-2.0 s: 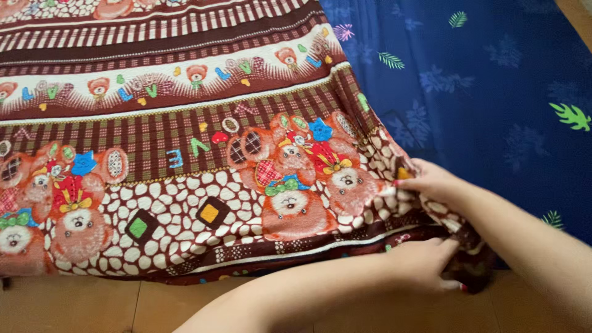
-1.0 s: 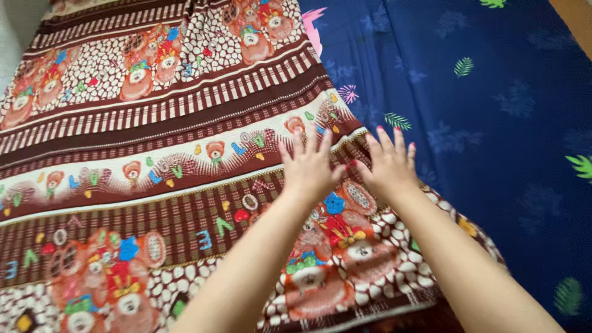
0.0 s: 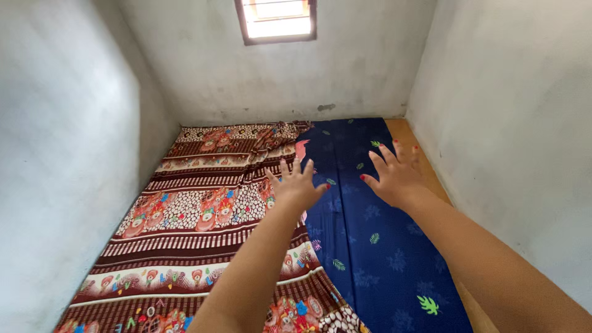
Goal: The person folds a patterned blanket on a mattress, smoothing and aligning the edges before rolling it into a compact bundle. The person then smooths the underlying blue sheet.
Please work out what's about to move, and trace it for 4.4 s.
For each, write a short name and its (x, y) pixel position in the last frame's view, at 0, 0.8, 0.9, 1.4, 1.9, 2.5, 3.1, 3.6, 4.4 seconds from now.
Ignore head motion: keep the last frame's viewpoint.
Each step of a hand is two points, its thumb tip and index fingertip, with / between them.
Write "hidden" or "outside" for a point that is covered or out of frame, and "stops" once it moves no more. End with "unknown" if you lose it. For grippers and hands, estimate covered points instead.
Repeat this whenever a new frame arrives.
brown teddy-bear patterned blanket: (208, 222) (208, 222) (208, 222) (208, 222) (208, 222) (208, 222) (208, 222) (208, 222) (275, 147)
left hand: (326, 188)/(309, 160) (363, 89)/(342, 74) (364, 83)/(344, 68) (369, 61)/(353, 48) (372, 34)/(356, 28) (314, 44)/(299, 43) (294, 55)/(282, 59) (294, 95)/(285, 98) (299, 142)/(296, 141)
right hand: (364, 178)/(374, 152) (378, 101)/(384, 84) (379, 95)/(385, 79) (379, 63)/(383, 49) (381, 34)/(380, 24) (335, 38)/(330, 32) (307, 52)/(302, 49) (302, 93)/(300, 93) (296, 133)/(294, 133)

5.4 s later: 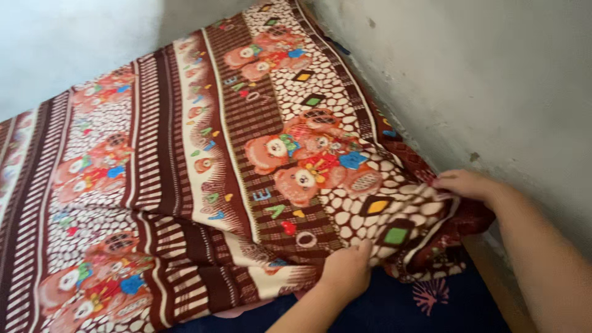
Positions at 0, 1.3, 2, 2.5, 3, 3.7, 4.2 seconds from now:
brown teddy-bear patterned blanket: (185, 176) (229, 138) (241, 123) (241, 124) (241, 126) (224, 136) (182, 147)
left hand: (370, 266)/(366, 251) (401, 176)/(391, 176) (370, 127)/(345, 112) (370, 129)/(346, 113) (370, 130)/(354, 110) (374, 164)/(362, 142) (376, 203)/(363, 177)
right hand: (438, 183)/(439, 188) (408, 114)/(417, 115) (386, 93)/(389, 95) (389, 89)/(389, 91) (381, 110)/(376, 100) (409, 128)/(410, 128) (413, 173)/(421, 155)

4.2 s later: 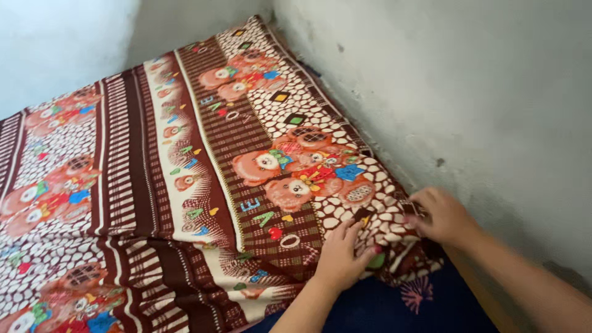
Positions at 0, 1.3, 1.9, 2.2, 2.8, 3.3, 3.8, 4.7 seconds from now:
brown teddy-bear patterned blanket: (171, 190) (187, 187) (191, 194) (197, 196) (199, 191) (210, 189) (217, 186) (246, 180)
left hand: (375, 251)/(360, 222) (401, 267)/(402, 262) (381, 305)/(381, 281) (367, 275)/(367, 263) outside/(393, 322) outside/(425, 294) (432, 324)/(439, 314) (435, 262)/(430, 260)
right hand: (408, 219)/(414, 200) (498, 240)/(505, 227) (438, 237)/(442, 235) (477, 223)/(480, 220) (488, 262)/(490, 266) (428, 221)/(434, 218) (435, 228)/(435, 219) (481, 242)/(483, 231)

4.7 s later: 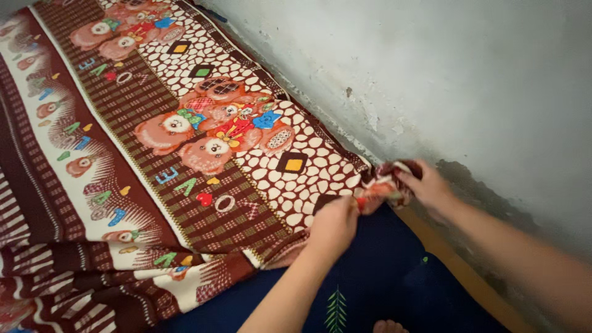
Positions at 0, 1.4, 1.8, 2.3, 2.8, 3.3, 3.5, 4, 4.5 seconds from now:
brown teddy-bear patterned blanket: (143, 162) (109, 160) (86, 157) (91, 160) (107, 209) (131, 227) (136, 252) (156, 248) (162, 258)
left hand: (356, 206)/(353, 205) (357, 237)/(361, 222) (304, 211)/(303, 198) (331, 229)/(334, 216) (331, 214)/(331, 207) (344, 231)/(344, 218) (377, 264)/(372, 242) (410, 306)/(413, 301) (415, 310)/(426, 298)
right hand: (397, 177)/(400, 167) (389, 192)/(390, 192) (376, 204)/(382, 199) (384, 224)/(386, 210) (382, 195)/(379, 186) (389, 209)/(381, 192) (393, 197)/(387, 189) (404, 215)/(399, 225) (405, 222)/(406, 215)

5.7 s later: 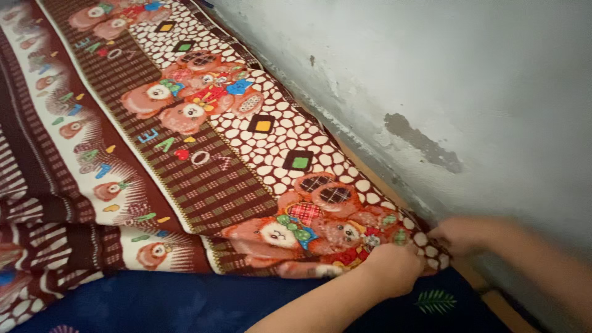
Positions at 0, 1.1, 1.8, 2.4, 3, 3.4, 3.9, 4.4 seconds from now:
brown teddy-bear patterned blanket: (148, 143) (150, 155) (43, 173) (43, 173) (43, 173) (43, 173) (43, 173) outside
left hand: (414, 271)/(414, 268) (332, 168)/(316, 142) (331, 164)/(314, 139) (343, 176)/(326, 152) (347, 203)/(328, 178) (254, 277)/(243, 243) outside (80, 291)/(117, 274)
right hand: (443, 250)/(429, 244) (327, 129)/(325, 134) (334, 122)/(332, 121) (318, 142)/(314, 149) (330, 163)/(333, 163) (268, 218)/(256, 197) (165, 266)/(162, 255) (160, 294)/(169, 271)

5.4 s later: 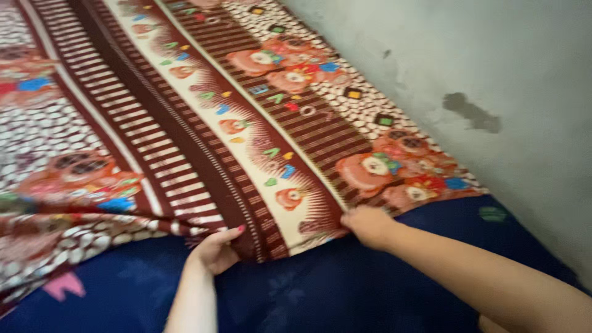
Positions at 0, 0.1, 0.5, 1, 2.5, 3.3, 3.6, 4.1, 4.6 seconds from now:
brown teddy-bear patterned blanket: (176, 120) (172, 120) (148, 128) (142, 150) (177, 149) (177, 149) (177, 149) (177, 149) (59, 170)
left hand: (240, 228)/(257, 221) (234, 229)/(249, 224) (114, 247)/(132, 226) (44, 304)/(48, 298) (325, 248)/(317, 216) (253, 297)/(202, 315) (260, 307)/(209, 303) outside outside
right hand: (355, 228)/(351, 226) (355, 238)/(348, 236) (362, 247)/(355, 236) (342, 258)/(338, 249) (390, 286)/(370, 261) (298, 267)/(279, 235) (269, 286)/(250, 255) outside/(197, 292) outside/(136, 298)

